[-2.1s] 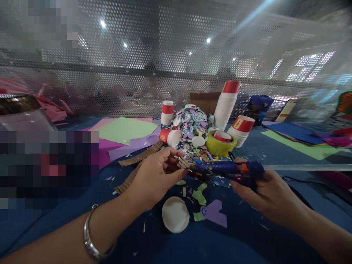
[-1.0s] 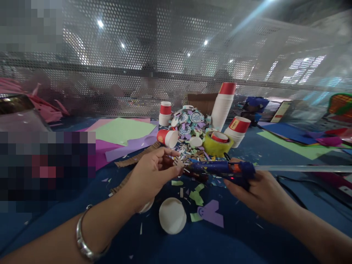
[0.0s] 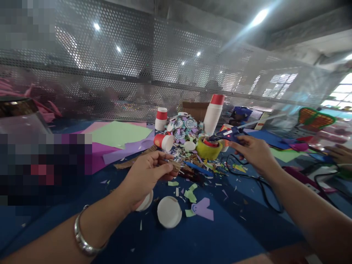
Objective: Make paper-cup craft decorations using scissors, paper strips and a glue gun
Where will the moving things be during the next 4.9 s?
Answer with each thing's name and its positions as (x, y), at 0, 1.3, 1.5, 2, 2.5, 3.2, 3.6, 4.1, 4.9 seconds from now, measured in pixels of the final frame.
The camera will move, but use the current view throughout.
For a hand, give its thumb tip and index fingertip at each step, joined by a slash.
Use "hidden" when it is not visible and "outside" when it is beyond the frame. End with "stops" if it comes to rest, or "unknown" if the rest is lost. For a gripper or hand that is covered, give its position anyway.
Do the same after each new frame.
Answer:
blue hot glue gun: (227, 135) (221, 140) stops
small brown cardboard piece: (175, 166) (175, 170) (176, 170) (176, 170) (179, 177) (179, 177) (180, 176) (181, 175) (181, 172)
purple paper strip with smiley: (203, 212) (199, 211) (201, 210) (198, 191) (189, 168) (186, 173) (185, 171) (182, 165) (182, 164)
left hand: (174, 163)/(174, 158) (175, 169)/(171, 167) (176, 169)/(169, 169) (178, 170)/(175, 163) (185, 184)/(182, 177) (187, 188)/(182, 182) (186, 182)/(184, 184) (186, 173)/(183, 178) (184, 178)/(179, 170)
right hand: (227, 142)/(230, 142) (204, 217)/(204, 216) (200, 211)/(198, 210) (195, 195)/(198, 192) (185, 169)/(190, 169) (181, 171)/(186, 171) (181, 172)/(186, 173) (181, 175)/(186, 177) (183, 172)/(187, 174)

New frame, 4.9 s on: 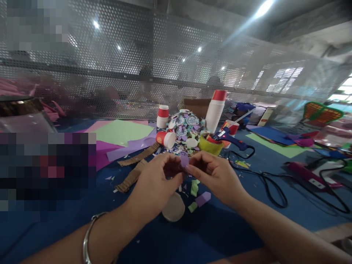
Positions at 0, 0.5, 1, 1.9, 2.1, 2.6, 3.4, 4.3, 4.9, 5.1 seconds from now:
blue hot glue gun: (224, 135) (224, 135) (224, 134) (230, 128) (219, 136) (213, 141) (211, 142) (211, 141) (212, 140) (216, 137)
small brown cardboard piece: (183, 167) (179, 164) (175, 161) (175, 158) (176, 159) (180, 161) (178, 162) (178, 161) (176, 159) (175, 152)
purple paper strip with smiley: (184, 160) (181, 164) (168, 151) (163, 153) (163, 155) (167, 157) (167, 157) (166, 156) (165, 153) (161, 148)
left hand: (186, 173)/(182, 165) (188, 175)/(185, 168) (183, 165)/(179, 156) (183, 162)/(174, 152) (184, 164)/(175, 153) (188, 167)/(179, 156) (187, 167)/(179, 156) (186, 165)/(179, 156) (186, 162)/(180, 157) (182, 154)/(177, 149)
right hand: (185, 167)/(189, 169) (185, 168)/(187, 170) (226, 141)/(231, 137) (234, 138)/(239, 132) (223, 148)/(227, 139) (220, 155)/(225, 146) (219, 156)/(222, 147) (221, 155)/(223, 147) (221, 155)/(224, 146) (224, 150)/(228, 142)

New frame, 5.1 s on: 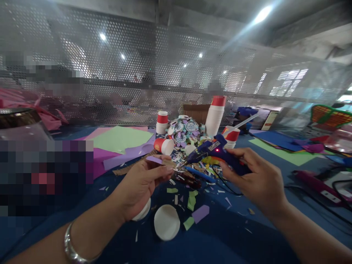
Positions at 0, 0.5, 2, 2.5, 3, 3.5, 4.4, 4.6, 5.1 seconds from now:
blue hot glue gun: (212, 148) (239, 133) (227, 143) stops
small brown cardboard piece: (169, 164) (170, 166) (172, 170) (174, 173) (175, 176) (179, 179) (178, 180) (179, 178) (181, 179)
purple paper strip with smiley: (155, 160) (156, 161) (158, 165) (161, 168) (163, 170) (167, 173) (166, 176) (167, 173) (167, 176)
purple paper strip: (201, 213) (201, 213) (200, 218) (190, 184) (181, 179) (184, 182) (184, 182) (186, 181) (191, 178)
left hand: (176, 167)/(171, 160) (178, 170)/(172, 161) (179, 175)/(174, 164) (182, 179)/(176, 166) (185, 186)/(180, 170) (189, 189)/(184, 174) (185, 184)/(179, 169) (186, 183)/(179, 169) (181, 181)/(177, 176)
right hand: (222, 161)/(226, 153) (240, 143)/(248, 136) (197, 222)/(202, 216) (191, 186)/(198, 186) (181, 185)/(190, 181) (182, 186)/(187, 182) (184, 185)/(188, 188) (185, 184)/(187, 188) (186, 173)/(188, 178)

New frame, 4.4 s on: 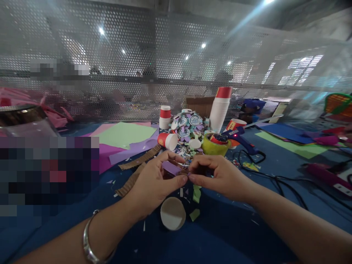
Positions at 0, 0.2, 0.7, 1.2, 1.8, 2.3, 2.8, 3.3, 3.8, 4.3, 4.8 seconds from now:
small brown cardboard piece: (183, 172) (184, 170) (186, 171) (191, 164) (196, 151) (196, 154) (195, 155) (191, 160) (189, 167) (189, 170) (186, 170)
purple paper strip with smiley: (171, 168) (172, 165) (172, 168) (175, 164) (182, 148) (181, 151) (180, 153) (174, 159) (173, 167) (173, 174) (172, 175)
purple paper strip: (189, 174) (191, 173) (196, 170) (202, 167) (207, 153) (207, 156) (205, 157) (200, 161) (200, 166) (199, 168) (195, 168)
white paper cup base: (173, 213) (173, 213) (173, 213) (173, 213) (173, 213) (172, 211) (173, 169) (177, 166) (179, 167) (179, 168) (184, 175)
left hand: (190, 176)/(184, 161) (191, 175)/(184, 161) (186, 173)/(182, 168) (180, 171)/(177, 161) (177, 252)/(185, 195) (175, 235)/(183, 202) (180, 182)/(175, 162) (187, 180)/(179, 155) (188, 182)/(184, 157) (190, 183)/(185, 156) (195, 190)/(191, 162)
right hand: (189, 177)/(193, 180) (190, 176)/(193, 180) (191, 165)/(192, 170) (197, 162)/(199, 162) (202, 150)/(205, 152) (203, 152)/(205, 153) (201, 154)/(203, 155) (197, 157)/(198, 157) (195, 162)/(196, 163) (194, 162)/(196, 163) (192, 163)/(194, 164)

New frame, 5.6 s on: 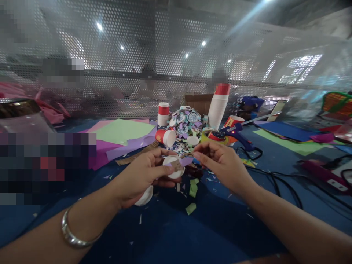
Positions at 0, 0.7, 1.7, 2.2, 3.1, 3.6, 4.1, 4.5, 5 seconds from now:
small brown cardboard piece: (177, 166) (160, 150) (160, 150) (160, 152) (159, 154) hidden hidden hidden hidden
purple paper strip with smiley: (167, 168) (149, 161) (151, 159) (150, 161) (151, 161) (152, 175) (151, 176) (149, 175) (157, 164)
purple paper strip: (187, 161) (169, 144) (167, 144) (167, 146) (166, 150) hidden hidden hidden hidden
white paper cup base: (173, 167) (157, 152) (159, 153) (159, 154) (155, 153) (157, 166) (159, 181) (157, 183) (164, 172)
white paper cup base: (144, 195) (144, 195) (133, 207) (152, 203) (157, 176) (165, 172) (166, 176) (167, 178) (172, 168)
left hand: (180, 167)/(178, 156) (164, 154)/(162, 143) (158, 146)/(160, 144) (158, 150)/(161, 146) (156, 144)/(160, 148) (165, 151)/(170, 158) (166, 152)/(170, 167) (169, 151)/(173, 167) (172, 177)/(176, 165)
right hand: (193, 154)/(194, 154) (152, 201)/(148, 200) (149, 207)/(144, 207) (159, 202)/(163, 200) (159, 186)/(155, 165) (172, 180)/(162, 162) (174, 185)/(161, 167) (175, 186)/(162, 168) (173, 178)/(167, 160)

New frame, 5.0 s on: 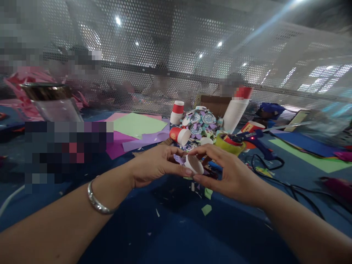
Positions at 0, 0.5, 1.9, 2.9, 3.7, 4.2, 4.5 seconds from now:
purple paper strip with smiley: (179, 159) (181, 156) (186, 145) hidden (187, 150) hidden hidden
white paper cup base: (186, 168) (190, 165) (191, 160) (194, 160) (190, 159) (194, 160) (194, 158)
white paper cup base: (194, 165) (196, 162) (197, 159) (200, 157) stops
left hand: (195, 173)/(198, 163) (196, 167)/(200, 158) (192, 158)/(200, 152) (203, 155)/(209, 161) (205, 175)/(207, 151) (207, 171)/(204, 142) (199, 170)/(201, 147)
right hand: (195, 175)/(189, 156) (195, 172)/(191, 155) (197, 168)/(194, 150) (200, 164)/(196, 147) (203, 170)/(195, 147) (203, 161)/(198, 149) (204, 160)/(200, 149)

